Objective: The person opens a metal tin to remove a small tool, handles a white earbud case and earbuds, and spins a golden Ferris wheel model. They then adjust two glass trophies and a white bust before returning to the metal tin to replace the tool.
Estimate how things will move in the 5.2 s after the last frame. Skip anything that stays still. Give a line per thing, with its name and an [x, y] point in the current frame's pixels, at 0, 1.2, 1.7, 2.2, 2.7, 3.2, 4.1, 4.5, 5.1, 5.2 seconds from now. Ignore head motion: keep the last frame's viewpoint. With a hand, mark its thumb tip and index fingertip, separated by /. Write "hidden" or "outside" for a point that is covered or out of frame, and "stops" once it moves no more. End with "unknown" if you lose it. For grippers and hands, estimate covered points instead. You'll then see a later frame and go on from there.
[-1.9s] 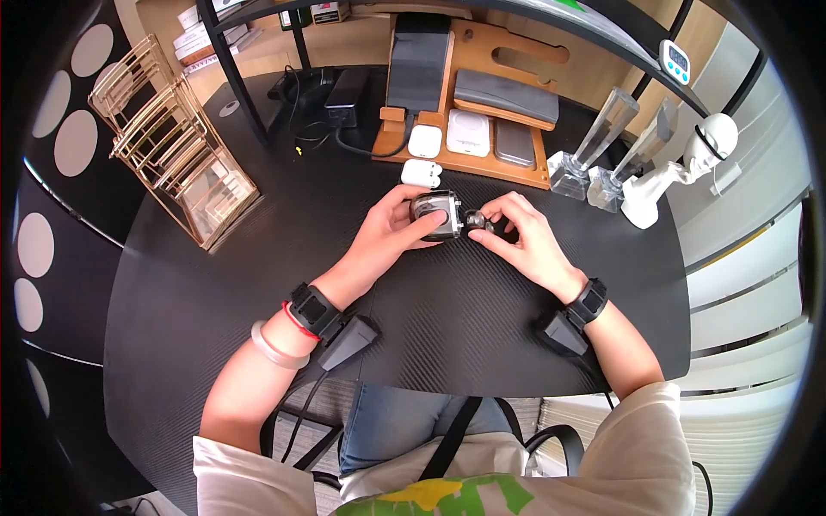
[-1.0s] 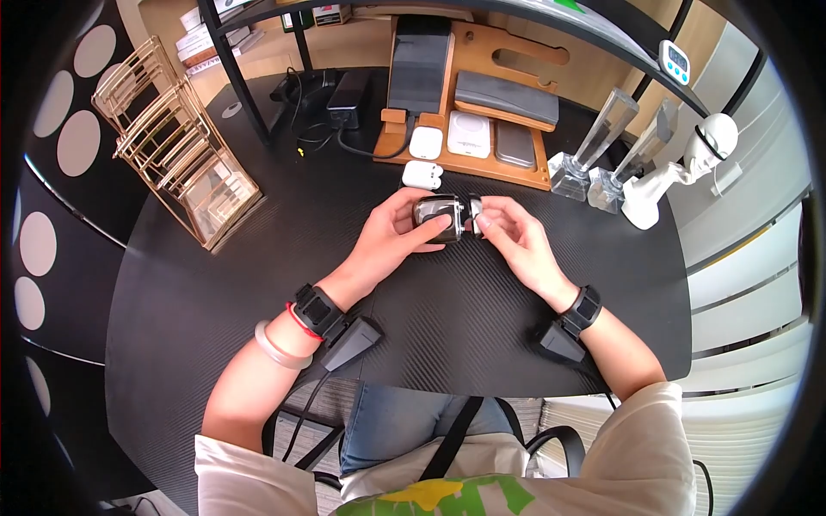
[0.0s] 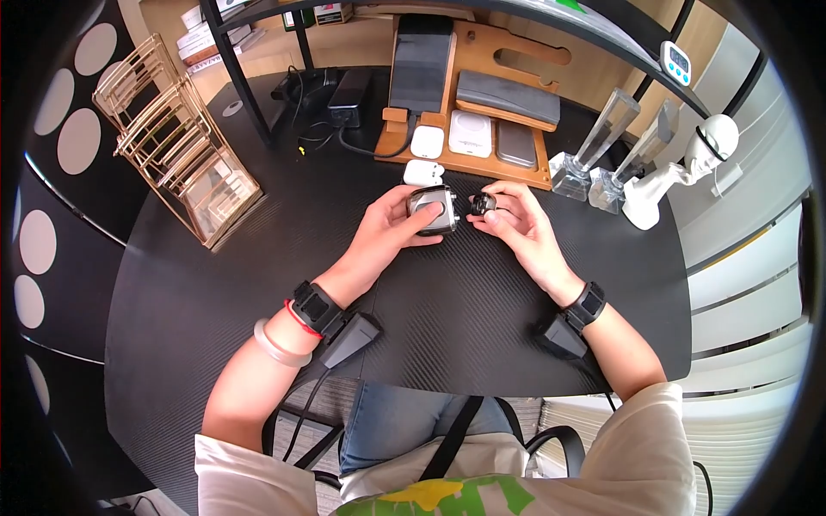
dark metallic mini shaver body: [431, 210] [445, 228] [443, 222] [444, 222] [440, 215] [333, 156] [341, 170] [346, 164] stops
dark metallic shaver head: [481, 204] [470, 230] [466, 222] [466, 222] [462, 214] hidden hidden hidden hidden hidden
left hand: [435, 204]/[439, 192] [450, 229]/[449, 210] [447, 224]/[445, 202] [445, 224]/[445, 203] [442, 218]/[440, 194] [334, 156]/[325, 141] [360, 178]/[320, 171] [360, 176]/[326, 162] [367, 177]/[327, 162] [368, 173]/[324, 162]
right hand: [486, 219]/[485, 190] [462, 265]/[482, 175] [463, 259]/[486, 176] [465, 255]/[480, 186] [467, 248]/[477, 189] [479, 228]/[476, 199] [478, 231]/[470, 215] [476, 227]/[468, 213] [428, 207]/[454, 168] [418, 197]/[456, 157]

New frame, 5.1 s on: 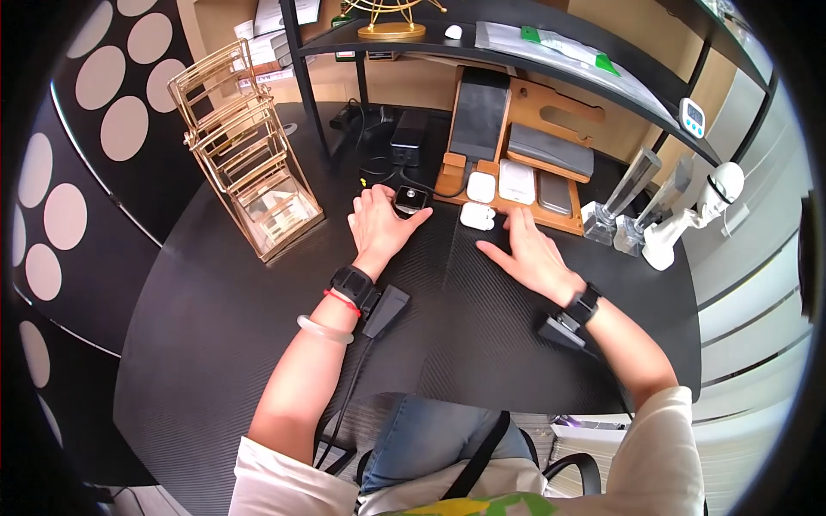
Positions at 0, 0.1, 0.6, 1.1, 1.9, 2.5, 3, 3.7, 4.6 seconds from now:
small white square earbud case: [476, 217] [476, 217] [476, 248] [479, 260] stops
white earbud: hidden hidden hidden [497, 255] [519, 260] stops
rounded white earbud case: [481, 187] [481, 187] [481, 187] [481, 187] [480, 187] [480, 189] [462, 214] [458, 220] [460, 226]
left hand: [426, 214]/[389, 196] [428, 210]/[387, 196] [478, 267]/[477, 226] [478, 280]/[483, 248] [461, 233]/[457, 219] [461, 238]/[455, 214] [452, 217]/[447, 203] [452, 218]/[442, 211] [461, 232]/[457, 206]
right hand: [484, 246]/[506, 213] [475, 236]/[507, 203] [483, 264]/[494, 235] [502, 274]/[502, 243] [481, 202]/[501, 179] [476, 207]/[502, 193] [465, 235]/[470, 199] [473, 223]/[464, 201] [478, 226]/[473, 209]

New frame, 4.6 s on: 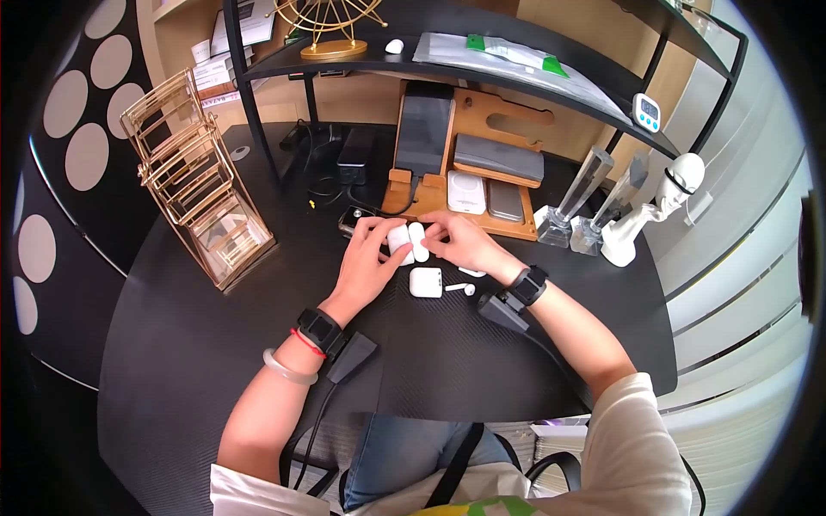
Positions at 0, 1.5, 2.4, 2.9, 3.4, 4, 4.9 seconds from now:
metal tin base: [505, 201] [488, 306] [481, 302] [475, 314] [471, 296] [481, 307] [481, 306]
metal tin lid: [505, 199] [498, 303] [534, 276] [526, 262] stops
left hand: [409, 249]/[402, 222] [495, 314]/[485, 292] [488, 313]/[481, 287] [481, 336]/[485, 281] [454, 279]/[471, 292] [485, 332]/[480, 278] [487, 332]/[479, 260]
right hand: [425, 241]/[421, 223] [505, 335]/[494, 264] [522, 308]/[544, 242] [524, 281]/[544, 247] [526, 282]/[556, 241] [499, 344]/[494, 285] [514, 346]/[487, 310]

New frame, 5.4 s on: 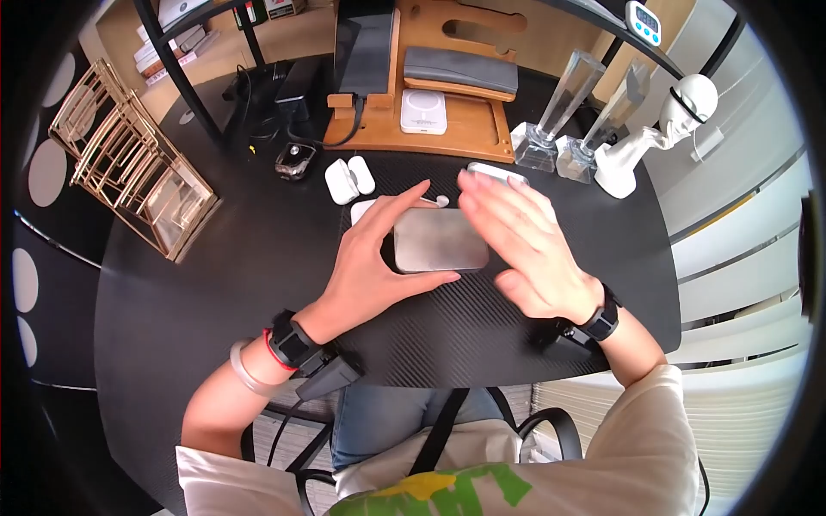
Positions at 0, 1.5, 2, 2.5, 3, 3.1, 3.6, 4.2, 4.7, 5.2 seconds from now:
metal tin base: [440, 240] [462, 255] [439, 251] [443, 238] [428, 250] [429, 250] [526, 168] [514, 185] stops
small metal tool with ring handle: hidden hidden hidden [448, 240] [433, 247] [430, 248] [418, 254] [431, 277] [437, 276] [445, 261]
left hand: [446, 278]/[429, 180] [374, 207]/[386, 196] [383, 216]/[389, 194] [436, 264]/[418, 189] [435, 269]/[418, 186] [433, 272]/[418, 182] [411, 251]/[432, 221] [426, 272]/[436, 264] [419, 269]/[430, 257] [434, 260]/[435, 248]
right hand: [471, 283]/[444, 211] [485, 297]/[491, 191] [469, 283]/[466, 189] [484, 246]/[453, 210] [438, 292]/[444, 223] [438, 291]/[448, 218] [521, 190]/[536, 154] [511, 213]/[533, 159] [444, 300]/[448, 245] [457, 284]/[449, 250]

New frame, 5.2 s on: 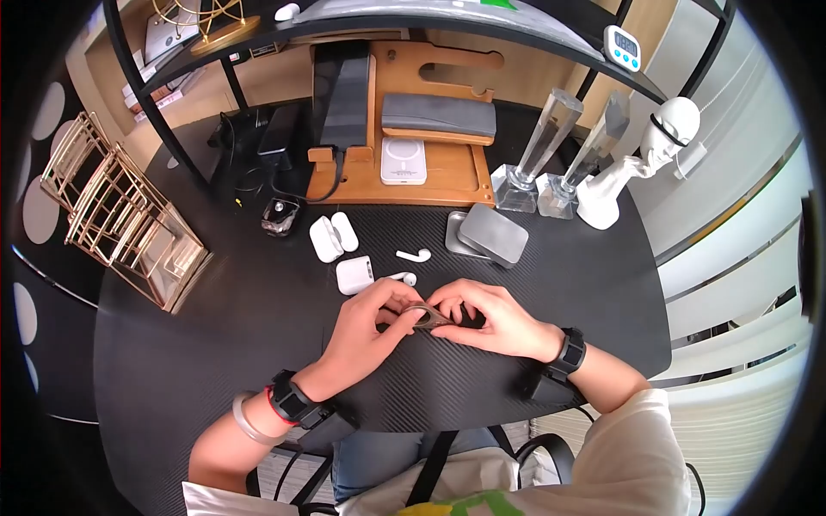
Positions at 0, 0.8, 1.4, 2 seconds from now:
small metal tool with ring handle: [429, 316] [426, 300] [432, 310] [420, 295]
left hand: [418, 315]/[418, 304] [419, 325]/[414, 280] [427, 331]/[429, 288] [412, 316]/[409, 278]
right hand: [440, 337]/[432, 307] [445, 308]/[440, 288] [445, 322]/[439, 300] [442, 309]/[438, 286]

